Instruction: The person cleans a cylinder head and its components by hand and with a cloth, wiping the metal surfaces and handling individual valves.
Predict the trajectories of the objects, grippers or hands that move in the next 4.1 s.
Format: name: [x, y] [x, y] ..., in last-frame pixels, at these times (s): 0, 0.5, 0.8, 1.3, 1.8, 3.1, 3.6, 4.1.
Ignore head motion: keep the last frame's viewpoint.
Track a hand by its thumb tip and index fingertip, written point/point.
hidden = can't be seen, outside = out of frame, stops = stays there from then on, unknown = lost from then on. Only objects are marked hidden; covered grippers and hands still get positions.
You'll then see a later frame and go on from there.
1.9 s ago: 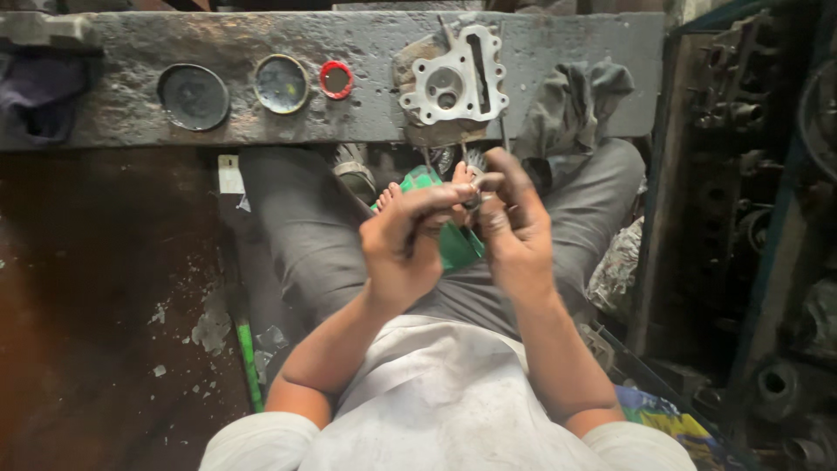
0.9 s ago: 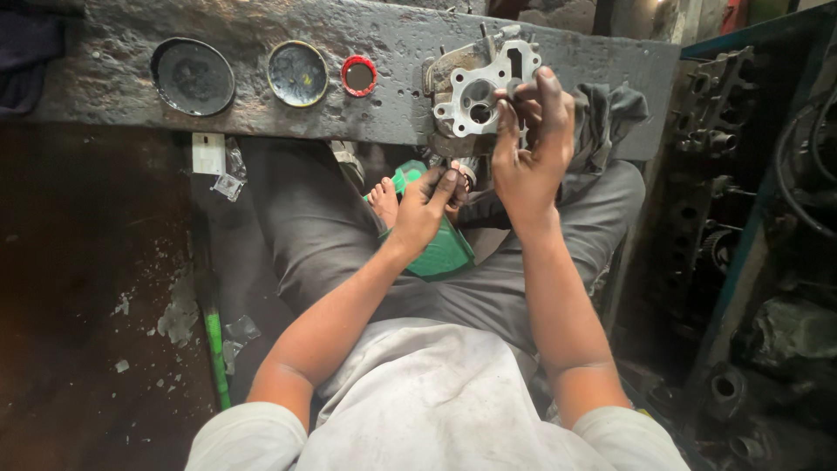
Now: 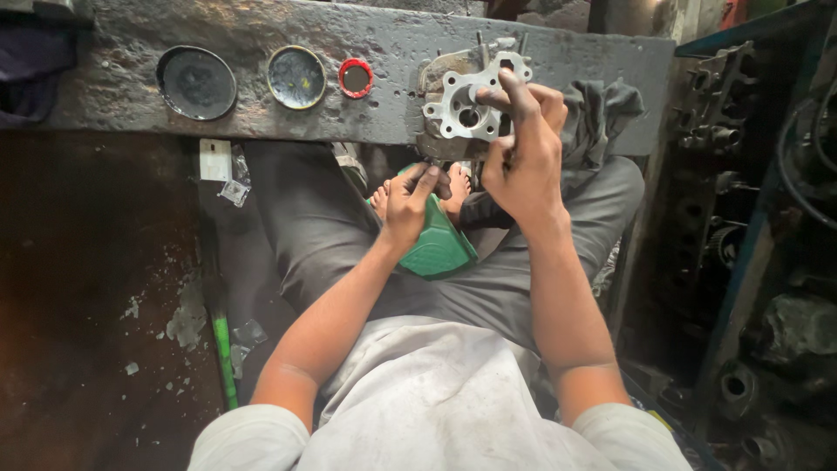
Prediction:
grey cloth rag: [599, 118] [599, 118] [597, 120] [613, 132] [598, 143] stops
thin grey rubber hose: [521, 142] [521, 142] [521, 142] [521, 142] [481, 168] hidden hidden hidden
left hand: [435, 169]/[445, 185] [411, 161]/[436, 176] [439, 171]/[454, 188] [441, 177]/[443, 185] [443, 198]/[445, 193] [478, 198]/[475, 125] [465, 193]/[477, 132] [477, 206]/[483, 132]
right hand: [507, 139]/[507, 67] [592, 115]/[625, 78] [586, 115]/[594, 118] [560, 137]/[579, 140] [456, 208]/[468, 210] [451, 173]/[450, 150] [449, 178]/[449, 157] [455, 168]/[450, 156]

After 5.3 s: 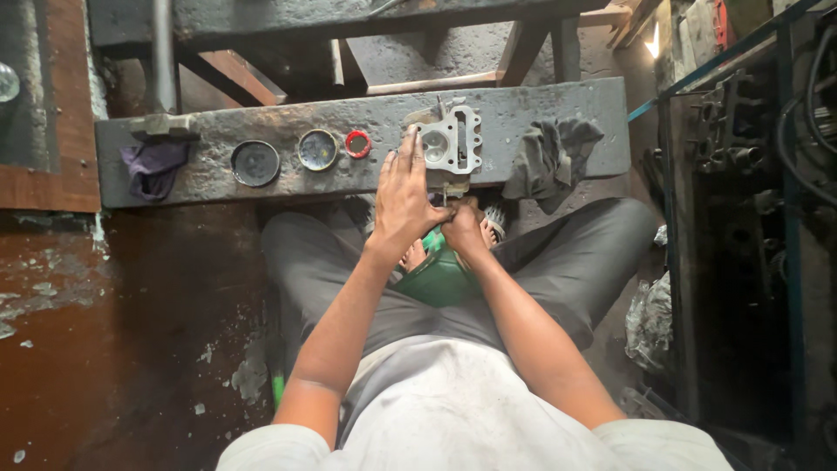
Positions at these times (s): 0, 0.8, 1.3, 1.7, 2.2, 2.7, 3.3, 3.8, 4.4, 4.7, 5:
left hand: [455, 209]/[414, 135] [443, 212]/[413, 138] [443, 216]/[411, 136] [441, 217]/[409, 140] [440, 211]/[410, 137] [442, 216]/[410, 138] [441, 216]/[410, 139] [442, 211]/[410, 138] [446, 218]/[413, 142] [449, 219]/[435, 149] [448, 210]/[439, 152]
right hand: [449, 221]/[447, 207] [440, 220]/[442, 205] [435, 218]/[437, 195] [435, 216]/[436, 198] [436, 217]/[443, 207] [439, 221]/[441, 206] [435, 213]/[436, 195] [439, 222]/[442, 209] [445, 219]/[437, 207] [442, 205]/[439, 195] [447, 198]/[440, 192]

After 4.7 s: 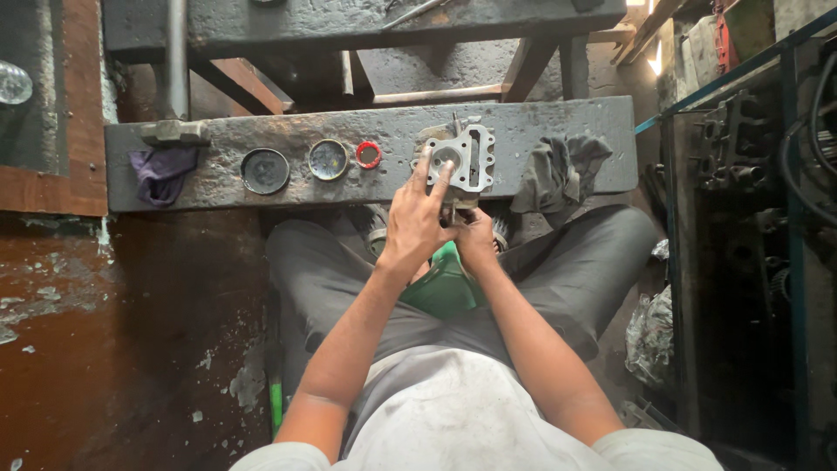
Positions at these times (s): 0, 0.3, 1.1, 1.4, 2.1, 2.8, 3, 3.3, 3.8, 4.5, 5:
aluminium cylinder head: [456, 160] [456, 159] [456, 159] [456, 159] [458, 161] [456, 174] [455, 181] [459, 185] [458, 190] [454, 190] [458, 162]
steel engine valve: [446, 169] [447, 169] [449, 170] [449, 170] [456, 171] [452, 180] [452, 200] [482, 213] [527, 232] hidden hidden
thin grey rubber hose: hidden hidden [500, 246] [511, 170] [485, 128] stops
left hand: [457, 231]/[446, 161] [456, 222]/[450, 164] [423, 208]/[413, 201] [430, 212]/[427, 202] [440, 213]/[433, 203] [437, 224]/[430, 208] [436, 228]/[430, 210] [435, 227]/[432, 209] [434, 230]/[433, 207] [432, 235]/[429, 209] [455, 221]/[447, 203]
right hand: [448, 214]/[445, 204] [453, 208]/[446, 202] [505, 196]/[508, 194] [519, 135]/[526, 138] [437, 170]/[448, 149] [434, 175]/[439, 154] [431, 192]/[440, 170] [442, 192]/[456, 175] [505, 215]/[511, 210] [458, 245]/[460, 233] [444, 254]/[444, 244]

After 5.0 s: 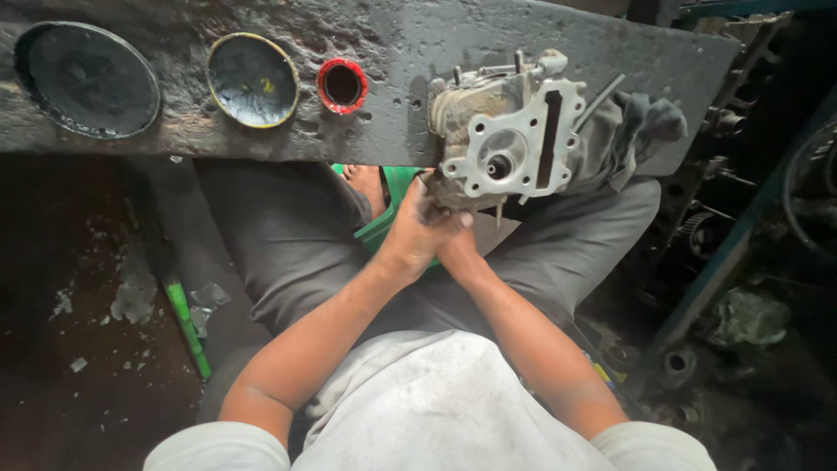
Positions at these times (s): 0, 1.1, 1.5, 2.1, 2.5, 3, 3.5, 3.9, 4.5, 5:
aluminium cylinder head: [504, 137] [484, 162] stops
left hand: [469, 218]/[454, 171] [414, 191]/[402, 179] [381, 177]/[376, 172] [382, 163]/[362, 143] [386, 169]/[373, 159] [387, 186]/[372, 175] [398, 199]/[389, 189] [404, 205]/[390, 189] [400, 209]/[389, 196] [369, 247]/[377, 228]
right hand: [425, 212]/[425, 196] [428, 192]/[420, 189] [389, 235]/[390, 219] [259, 174]/[233, 116] [258, 171]/[242, 108] [267, 171]/[252, 103] [449, 304]/[457, 235] [473, 279]/[489, 210] [469, 273]/[496, 205] [511, 400]/[530, 285]

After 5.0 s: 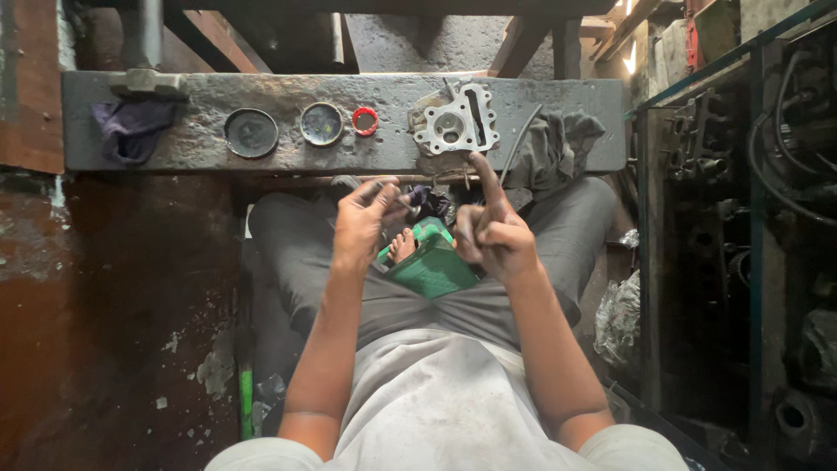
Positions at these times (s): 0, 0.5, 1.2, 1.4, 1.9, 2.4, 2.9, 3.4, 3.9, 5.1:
steel engine valve: [388, 198] [456, 214] [473, 232] [476, 240] [484, 242] [478, 239] [380, 199] [380, 197] [455, 226] [471, 241]
left hand: [390, 188]/[395, 182] [448, 214]/[450, 182] [461, 222]/[473, 218] [462, 232]/[474, 221] [469, 236]/[483, 230] [473, 236]/[476, 223] [376, 193]/[368, 180] [376, 192]/[369, 177] [452, 221]/[456, 213] [459, 239]/[464, 228]
right hand: [484, 240]/[475, 153] [472, 302]/[509, 204] [493, 290]/[502, 215] [487, 281]/[469, 250] [494, 277]/[532, 226] [476, 276]/[478, 252] [470, 210]/[464, 144] [476, 231]/[462, 157] [467, 283]/[509, 215] [468, 284]/[464, 245]

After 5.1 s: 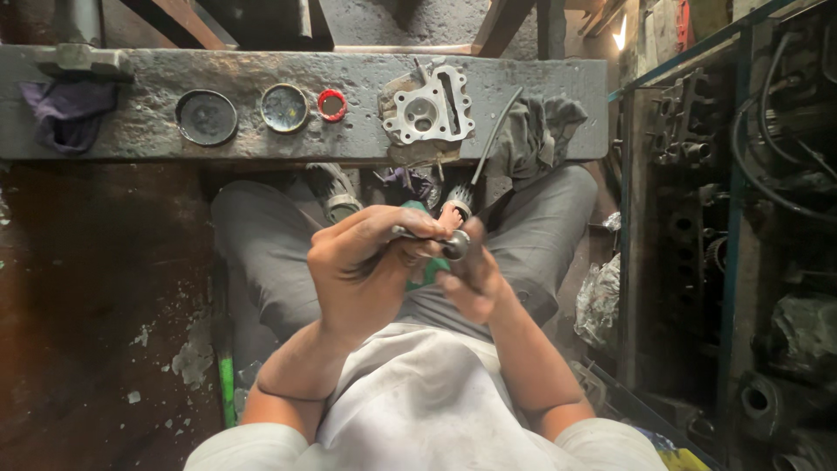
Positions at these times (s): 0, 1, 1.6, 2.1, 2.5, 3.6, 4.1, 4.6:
left hand: [423, 236]/[427, 226] [428, 226]/[429, 213] [431, 227]/[429, 214] [445, 231]/[434, 216] [452, 233]/[435, 221] [367, 193]/[359, 196] [378, 190]/[371, 194] [381, 194]/[381, 202]
right hand: [442, 277]/[434, 238] [450, 266]/[481, 240] [455, 268]/[440, 234] [448, 260]/[449, 228] [452, 260]/[481, 226] [436, 193]/[437, 127] [437, 199]/[431, 136] [342, 166]/[336, 104]

